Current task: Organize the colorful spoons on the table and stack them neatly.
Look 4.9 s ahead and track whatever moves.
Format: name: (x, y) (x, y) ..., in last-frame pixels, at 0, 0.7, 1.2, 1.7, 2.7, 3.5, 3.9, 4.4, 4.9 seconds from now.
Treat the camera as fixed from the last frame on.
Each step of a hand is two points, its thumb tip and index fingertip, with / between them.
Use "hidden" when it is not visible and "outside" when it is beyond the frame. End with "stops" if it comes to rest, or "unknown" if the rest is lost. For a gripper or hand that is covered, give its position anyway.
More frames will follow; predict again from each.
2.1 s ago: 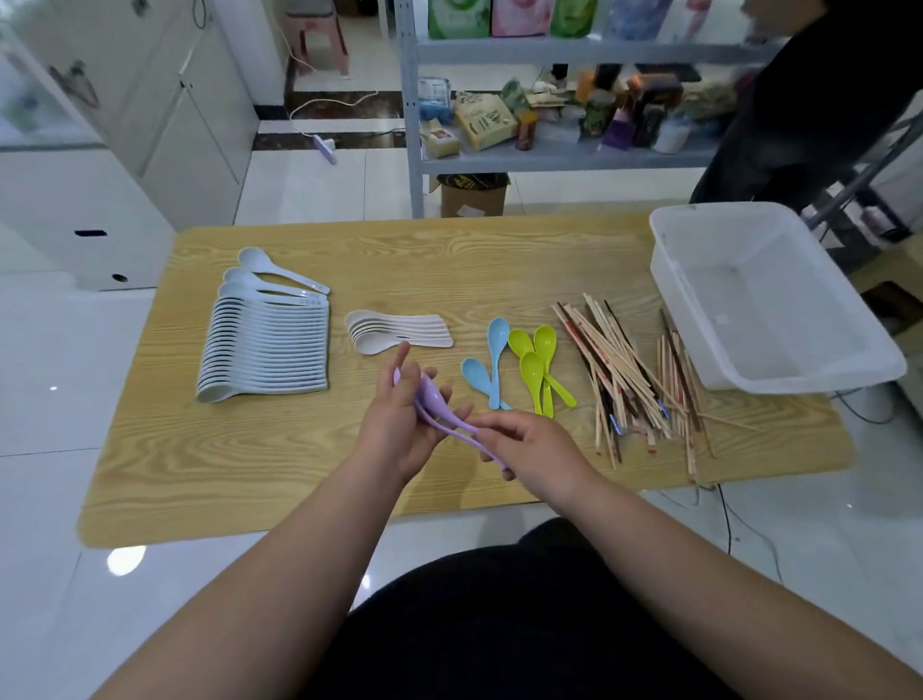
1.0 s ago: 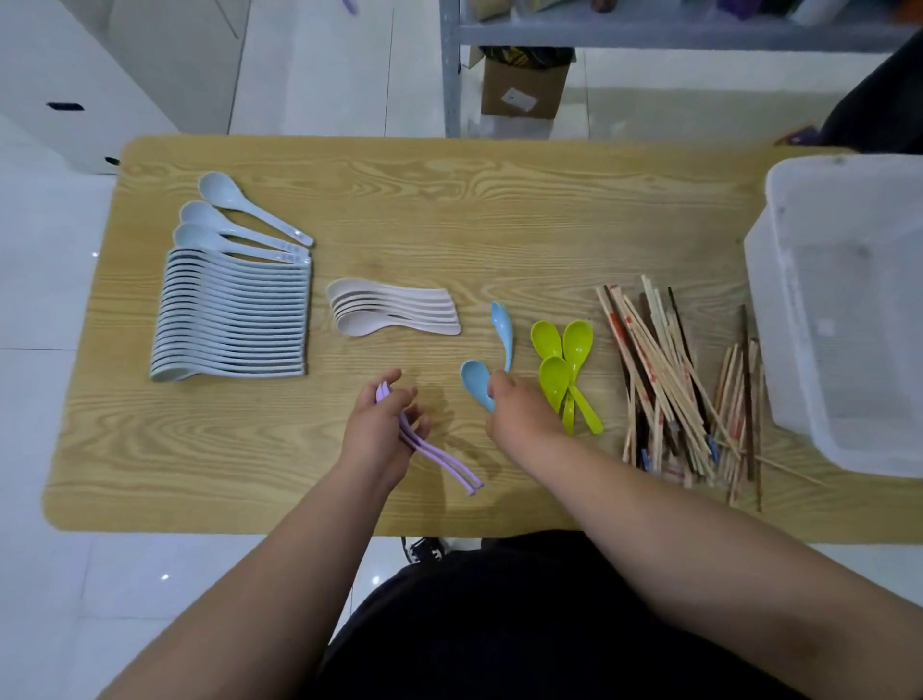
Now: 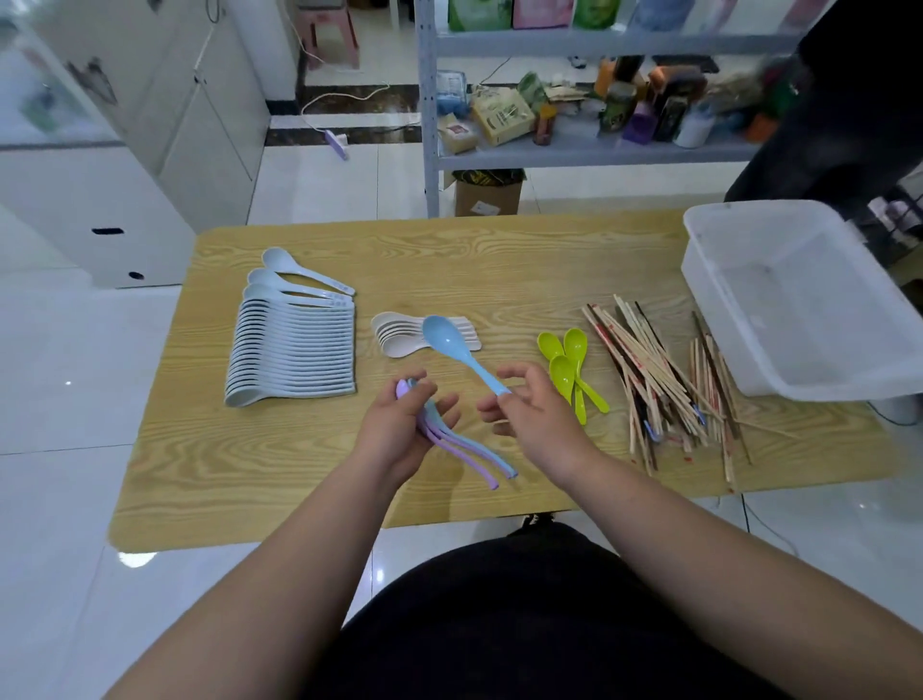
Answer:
purple plastic spoons: (447, 446) (449, 455) (522, 417) (583, 398) (525, 305) stops
blue plastic spoon: (461, 439) (453, 446) (521, 412) (580, 397) (525, 313) (525, 319) stops
blue plastic spoon: (466, 357) (458, 440) (523, 405) (582, 392) (525, 317) (526, 324) (527, 328) stops
left hand: (434, 387)/(431, 373) (412, 384)/(417, 381) (492, 342)/(494, 351) (567, 416)/(573, 415) (502, 321)/(500, 313) (510, 320)/(505, 312) (510, 320)/(509, 300) (534, 366)/(522, 338) (550, 372)/(545, 373)
right hand: (504, 397)/(494, 382) (480, 452)/(463, 458) (542, 437)/(521, 444) (623, 372)/(610, 374) (547, 317)/(544, 303) (540, 325)/(535, 307) (543, 329)/(541, 309) (564, 381)/(583, 344) (586, 408)/(578, 379)

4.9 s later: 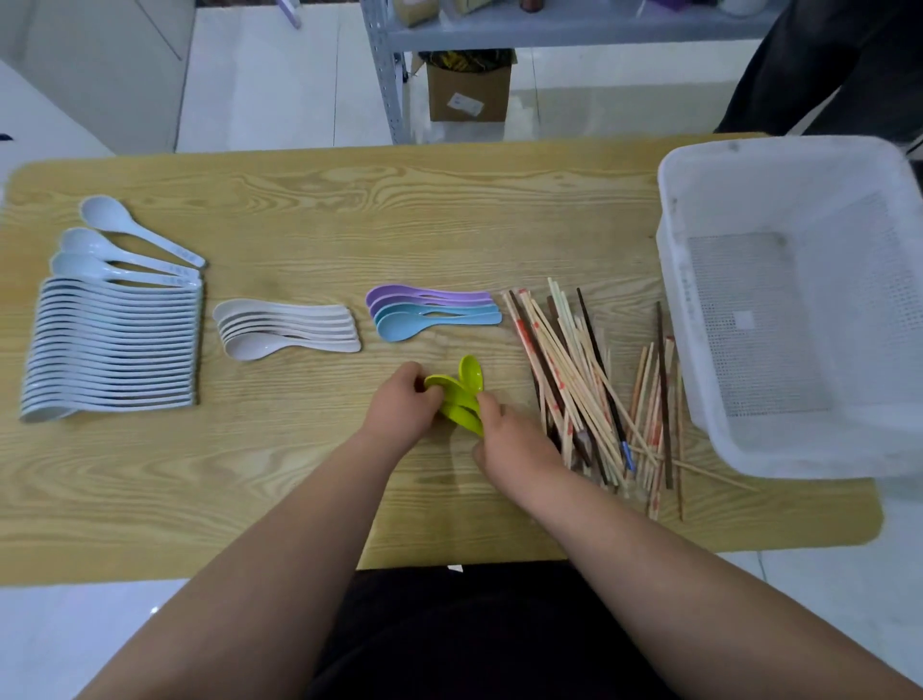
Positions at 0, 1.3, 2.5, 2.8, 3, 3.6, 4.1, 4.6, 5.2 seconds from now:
purple plastic spoons: (427, 296) (427, 296) (427, 296) (427, 296) (427, 296) (427, 296) (431, 296) (425, 347) (420, 388)
blue plastic spoon: (434, 310) (434, 310) (434, 310) (434, 310) (434, 310) (434, 310) (435, 309) (426, 355) (421, 398)
blue plastic spoon: (433, 322) (433, 322) (433, 322) (433, 322) (433, 322) (433, 322) (435, 320) (426, 361) (420, 404)
green plastic spoons: (461, 400) (239, 555) (155, 595) (198, 584) (249, 542) (345, 391) (458, 251) (427, 301) (419, 366)
left hand: (437, 393)/(433, 391) (248, 438)/(244, 412) (167, 459)/(171, 428) (213, 462)/(204, 441) (253, 465)/(231, 449) (323, 387)/(348, 370) (416, 330)/(397, 281) (380, 361)/(391, 336) (404, 400)/(396, 380)
right hand: (480, 441)/(481, 397) (291, 548)/(254, 513) (200, 529)/(209, 564) (256, 530)/(238, 581) (299, 511)/(299, 545) (391, 400)/(399, 416) (482, 276)/(484, 279) (451, 316)/(453, 306) (437, 376)/(440, 355)

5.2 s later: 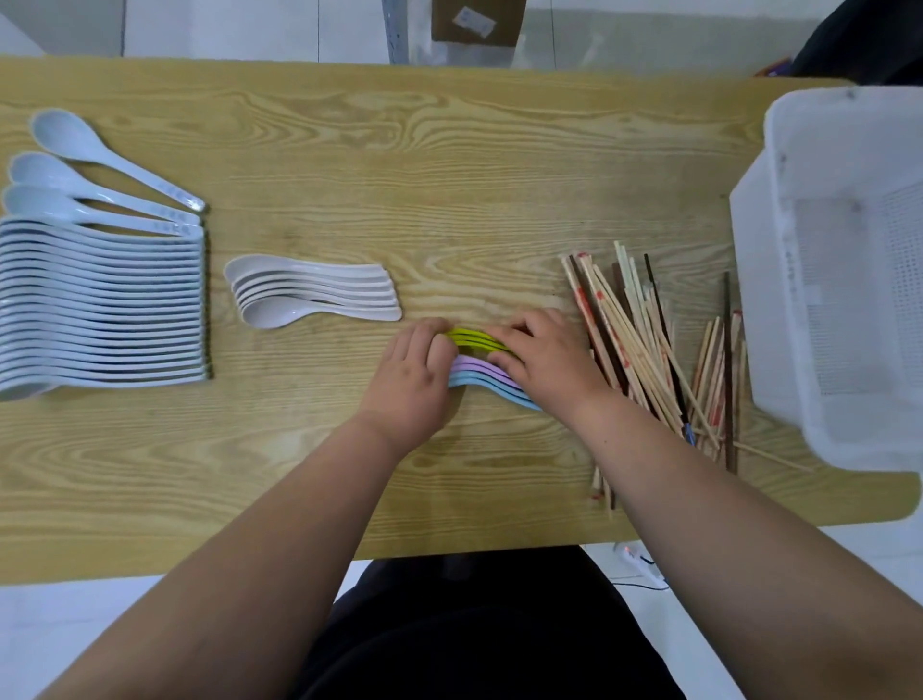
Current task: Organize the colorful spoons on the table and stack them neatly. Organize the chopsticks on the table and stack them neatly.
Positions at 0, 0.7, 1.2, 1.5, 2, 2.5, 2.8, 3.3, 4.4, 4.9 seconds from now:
purple plastic spoons: (473, 364) (467, 370) (468, 355) (465, 312) (465, 287) (438, 283) stops
blue plastic spoon: (473, 375) (467, 379) (468, 363) (465, 321) (465, 295) (438, 291) stops
blue plastic spoon: (473, 382) (467, 386) (468, 370) (465, 328) (463, 302) (436, 298) (442, 298) (445, 298) (442, 304) (443, 307)
green plastic spoons: (476, 341) (467, 353) (468, 338) (465, 297) (462, 272) (434, 267) (440, 268) (444, 267) (441, 264) (454, 255)
stack of small white spoons: (310, 290) (310, 290) (310, 290) (310, 290) (312, 292) (293, 289) (291, 290) (292, 289) (290, 283) (287, 283)
left hand: (450, 376)/(446, 355) (446, 386)/(441, 333) (454, 367)/(446, 321) (449, 336)/(430, 270) (369, 315)/(341, 262) (347, 308)/(321, 259) (345, 313)/(320, 259) (345, 311)/(319, 256) (356, 314)/(348, 253) (373, 353)/(370, 297)
right hand: (491, 351)/(490, 325) (484, 384)/(501, 338) (479, 366)/(492, 320) (478, 325)/(495, 281) (473, 301)/(491, 260) (447, 299)/(464, 256) (451, 297)/(469, 257) (453, 300)/(474, 262) (450, 303)/(470, 244) (457, 332)/(469, 273)

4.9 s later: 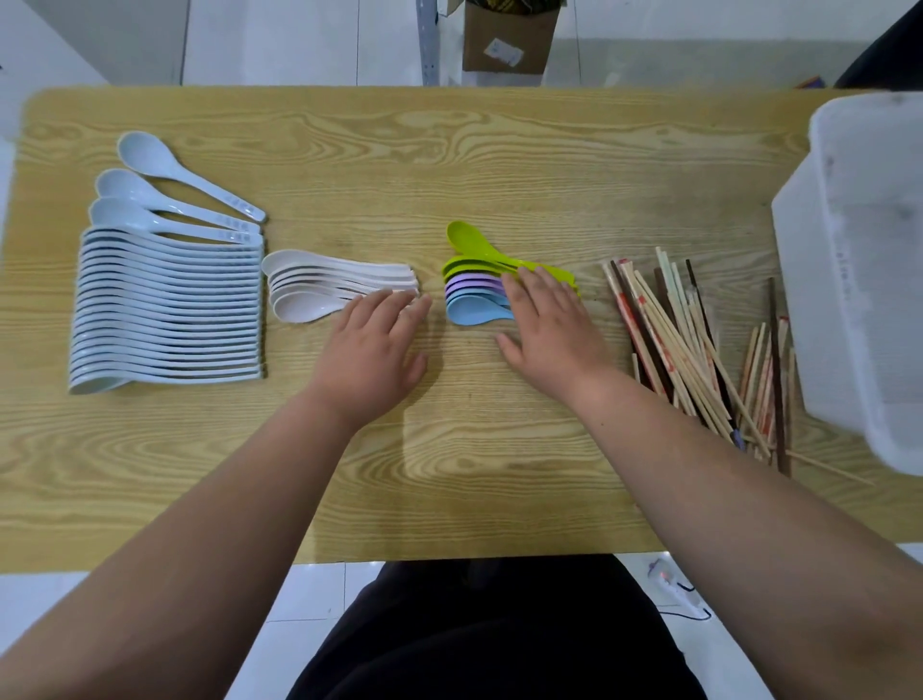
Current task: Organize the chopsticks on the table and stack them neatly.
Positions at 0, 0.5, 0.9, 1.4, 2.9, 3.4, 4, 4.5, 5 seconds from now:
purple plastic spoons: (487, 286) (508, 290) stops
blue plastic spoon: (487, 297) (507, 303) stops
bundle of wooden chopsticks: hidden hidden hidden hidden (654, 378) (599, 419) (551, 422) (558, 416) (610, 442)
left hand: (420, 353)/(418, 299) (453, 429)/(450, 383) (563, 534)/(561, 466) (727, 495)/(723, 455) (659, 373)/(663, 376) (610, 427)/(620, 410) (564, 412)/(573, 399) (568, 405)/(580, 390) (621, 467)/(633, 451)
right hand: (500, 335)/(512, 277) (515, 421)/(509, 381) (629, 532)/(609, 487) (797, 480)/(764, 457) (789, 435)/(766, 404) (710, 411)/(721, 376) (711, 400)/(712, 394) (715, 422)/(711, 414) (723, 386)/(727, 375)

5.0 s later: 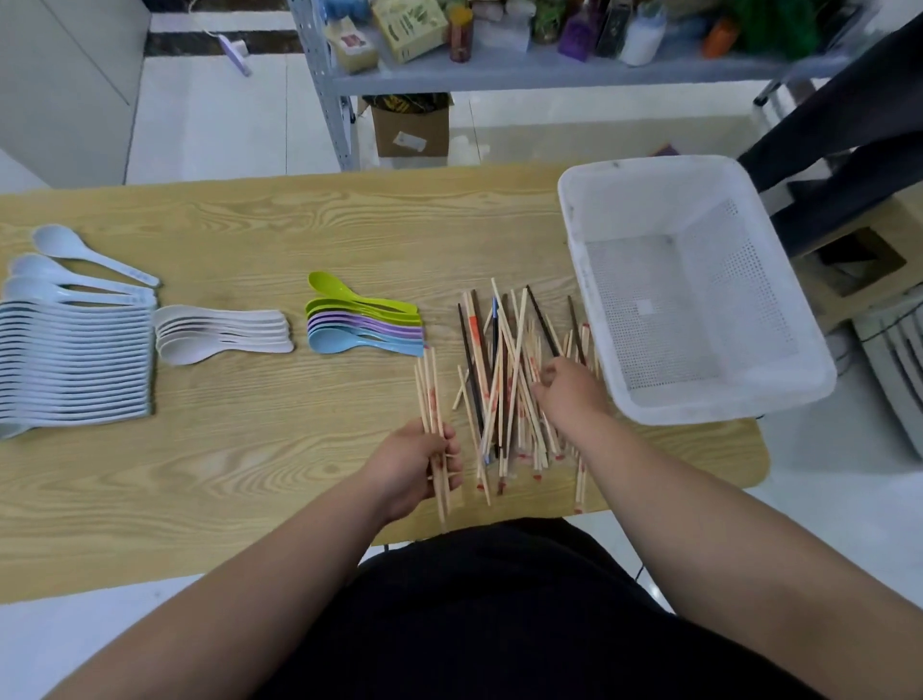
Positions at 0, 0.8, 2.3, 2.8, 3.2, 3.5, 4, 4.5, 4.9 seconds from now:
bundle of wooden chopsticks: (434, 430) (424, 418) (398, 425) (393, 420) (399, 412) (393, 418) (397, 424) (414, 391) (425, 412)
bunch of wrapped chopsticks: hidden (543, 403) (529, 393) (526, 395) (539, 394) (544, 399) (542, 408) (447, 429) (429, 424)
left hand: (446, 450)/(451, 434) (435, 426)/(440, 412) (403, 433)/(410, 420) (405, 421)/(388, 424) (405, 427)/(384, 423) (398, 430)/(384, 432) (401, 443)/(385, 454) (425, 408)/(434, 406) (447, 396)/(443, 409)
right hand: (537, 380)/(544, 373) (541, 386)/(544, 370) (512, 378)/(532, 358) (516, 388)/(538, 358) (549, 393)/(550, 368) (546, 394)/(548, 374) (535, 392)/(540, 395) (440, 409)/(432, 403) (432, 376)/(412, 384)

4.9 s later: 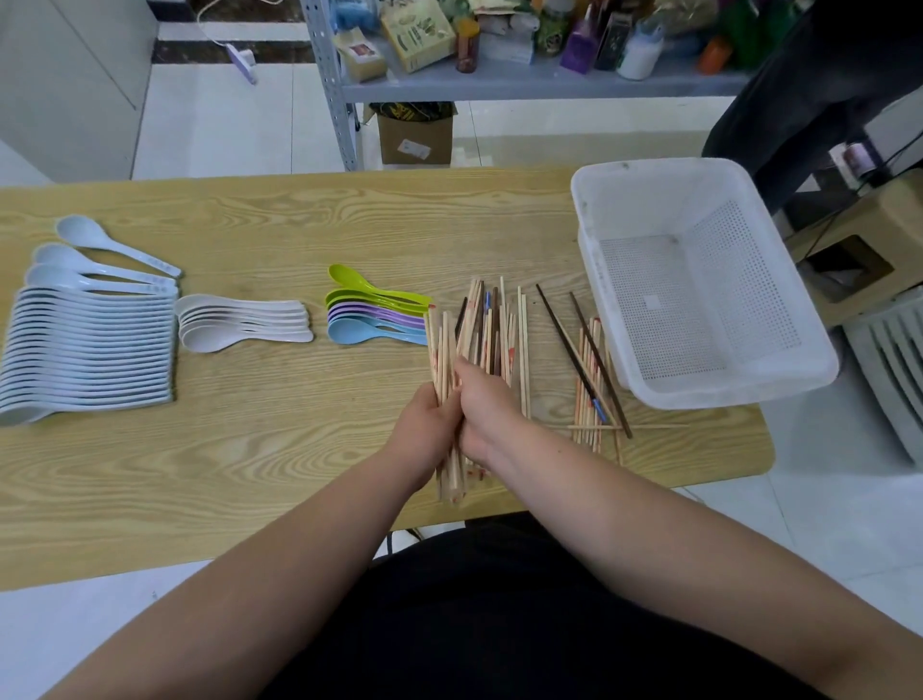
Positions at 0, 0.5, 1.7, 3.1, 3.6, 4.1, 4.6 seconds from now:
bundle of wooden chopsticks: (447, 397) (441, 363) (460, 353) (438, 383) (423, 391) (418, 390) (435, 371)
bunch of wrapped chopsticks: (478, 398) (478, 397) (509, 383) (516, 373) (514, 374) (520, 372) (448, 357)
left hand: (470, 379)/(464, 395) (456, 370)/(450, 366) (463, 368)/(444, 370) (452, 391)/(442, 398) (439, 395)/(435, 396) (438, 393)/(433, 388) (469, 370)/(463, 379)
right hand: (453, 362)/(435, 370) (481, 392)/(478, 364) (533, 380)/(524, 368) (517, 396)/(528, 379) (513, 402)/(531, 386) (524, 386)/(530, 394) (448, 401)/(443, 395)

